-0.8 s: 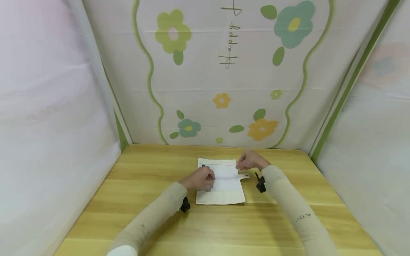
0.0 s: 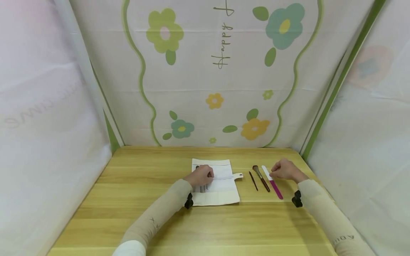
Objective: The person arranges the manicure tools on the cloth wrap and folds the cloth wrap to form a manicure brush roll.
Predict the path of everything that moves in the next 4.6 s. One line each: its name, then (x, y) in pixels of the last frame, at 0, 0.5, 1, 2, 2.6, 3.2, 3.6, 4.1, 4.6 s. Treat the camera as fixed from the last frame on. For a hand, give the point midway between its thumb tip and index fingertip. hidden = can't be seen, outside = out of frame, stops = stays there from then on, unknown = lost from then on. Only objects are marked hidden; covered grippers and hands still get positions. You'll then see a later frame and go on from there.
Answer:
pink and white nail file: (272, 182) (272, 182) (272, 182) (272, 181) (271, 180) (272, 175) (265, 170) (238, 161) (218, 159)
right hand: (273, 176) (274, 178) (273, 180) (272, 180) (271, 179) (273, 173) (266, 166) (238, 158) (216, 155)

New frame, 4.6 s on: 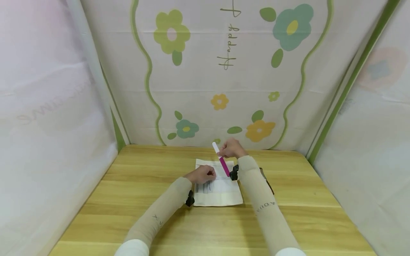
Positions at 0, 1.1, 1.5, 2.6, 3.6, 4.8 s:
pink and white nail file: (222, 160) (218, 155) (218, 156) (217, 162) (217, 172) (217, 177)
right hand: (220, 156) (218, 151) (219, 151) (218, 158) (218, 168) (217, 164)

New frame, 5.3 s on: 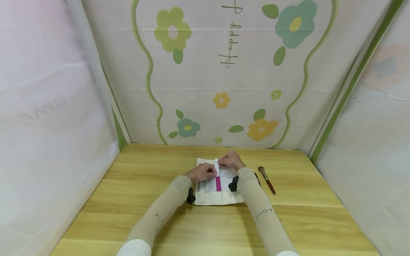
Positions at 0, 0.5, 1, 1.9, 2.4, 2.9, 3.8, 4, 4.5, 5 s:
thin dark red brush: (258, 178) (258, 178) (258, 178) (258, 178) (258, 178) (258, 178) (258, 183) (258, 183) (254, 179) (249, 175)
right hand: (218, 163) (219, 167) (219, 170) (246, 169) (260, 177) (258, 179) (258, 179) (258, 178) (255, 174) (246, 168)

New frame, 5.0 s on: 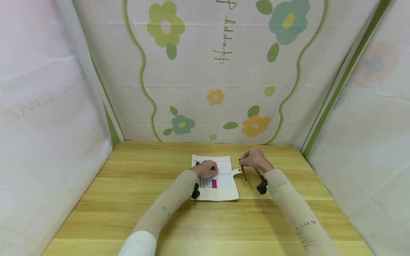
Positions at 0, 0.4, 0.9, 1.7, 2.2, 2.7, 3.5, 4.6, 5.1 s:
thin dark red brush: (243, 171) (233, 165) (222, 162) (218, 159) (217, 162) (217, 166) (218, 173) (218, 173) (218, 177)
right hand: (241, 164) (231, 159) (219, 155) (216, 153) (216, 155) (217, 160) (218, 168) stops

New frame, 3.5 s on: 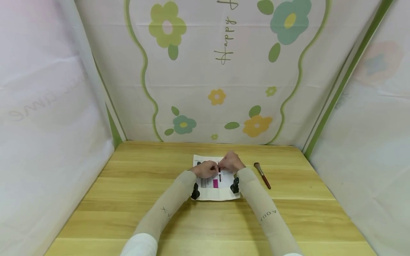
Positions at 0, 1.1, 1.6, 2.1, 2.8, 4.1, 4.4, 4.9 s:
thin dark red brush: (220, 173) (219, 173) (220, 177) (220, 179) stops
large fluffy brush with red handle: (263, 176) (263, 176) (263, 176) (263, 176) (263, 176) (261, 175) (261, 175) (248, 161)
right hand: (219, 168) (219, 167) (219, 168) (220, 170) (240, 165) (261, 172) (260, 172) (249, 158)

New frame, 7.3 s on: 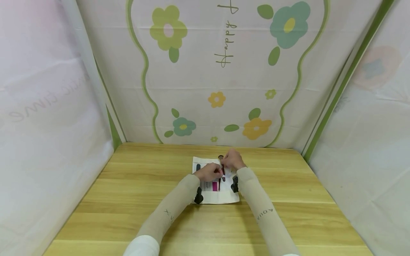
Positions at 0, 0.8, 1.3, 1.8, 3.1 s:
large fluffy brush with red handle: (223, 169) (224, 176) stops
left hand: (222, 177) (222, 177) (222, 177) (222, 177) (185, 163)
right hand: (224, 165) (225, 172) (224, 168) (225, 171) (243, 194)

